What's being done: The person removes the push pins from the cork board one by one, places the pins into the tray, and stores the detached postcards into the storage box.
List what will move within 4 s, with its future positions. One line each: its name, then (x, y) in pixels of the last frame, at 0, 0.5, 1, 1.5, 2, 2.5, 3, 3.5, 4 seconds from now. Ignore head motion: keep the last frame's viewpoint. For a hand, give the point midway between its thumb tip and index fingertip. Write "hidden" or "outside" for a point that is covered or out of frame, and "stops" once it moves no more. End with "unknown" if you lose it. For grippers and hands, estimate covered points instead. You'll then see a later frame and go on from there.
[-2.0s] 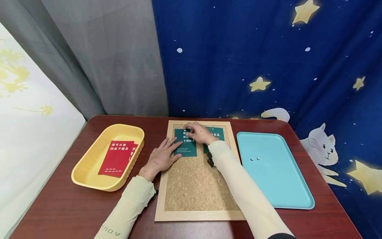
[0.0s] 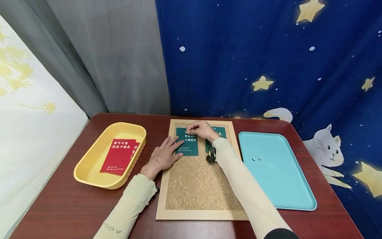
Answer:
small silver push pin: (186, 130) (186, 130) (186, 130) (191, 129) (197, 128) (206, 128) (214, 130) (224, 133) (233, 136)
right hand: (183, 132) (183, 132) (184, 131) (188, 129) (195, 128) (204, 129) (212, 130) (222, 132) (231, 136)

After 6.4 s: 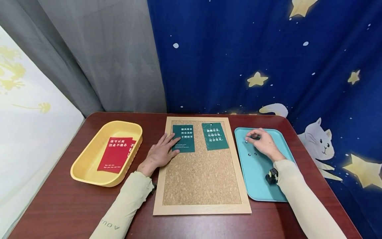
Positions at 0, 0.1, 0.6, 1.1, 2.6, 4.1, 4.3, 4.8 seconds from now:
right hand: (243, 137) (242, 136) (233, 136) (228, 140) (222, 150) (222, 150) unknown

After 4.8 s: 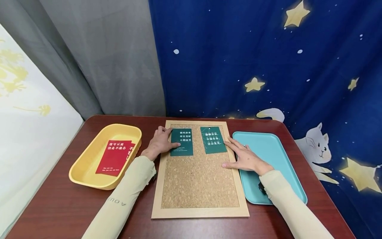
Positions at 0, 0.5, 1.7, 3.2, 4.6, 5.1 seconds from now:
green postcard with white text: (181, 142) (181, 143) (182, 141) (183, 139) (175, 135) (168, 137)
left hand: (172, 136) (171, 136) (173, 135) (174, 132) (164, 128) (157, 130)

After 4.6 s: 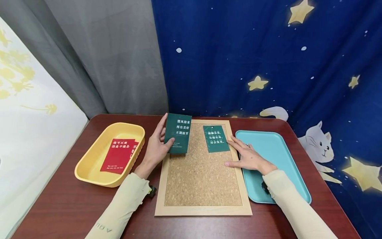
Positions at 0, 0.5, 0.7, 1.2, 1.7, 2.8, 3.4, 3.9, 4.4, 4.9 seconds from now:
green postcard with white text: (177, 134) (170, 136) (167, 135) (151, 133) (141, 136) (118, 138) (114, 146) (114, 151) (119, 156) (123, 156)
left hand: (167, 127) (160, 129) (156, 130) (141, 128) (130, 128) (106, 134) (101, 139) (101, 143) stops

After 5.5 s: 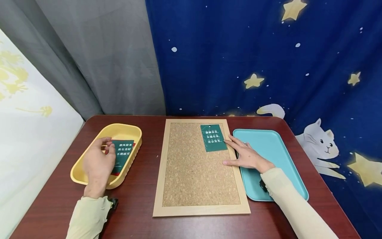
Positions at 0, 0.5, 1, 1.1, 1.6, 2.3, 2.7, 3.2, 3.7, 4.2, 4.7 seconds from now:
left hand: (106, 142) (126, 138) (162, 139) (167, 140) (181, 144) (192, 145) (195, 144) (199, 143) (201, 143) unknown

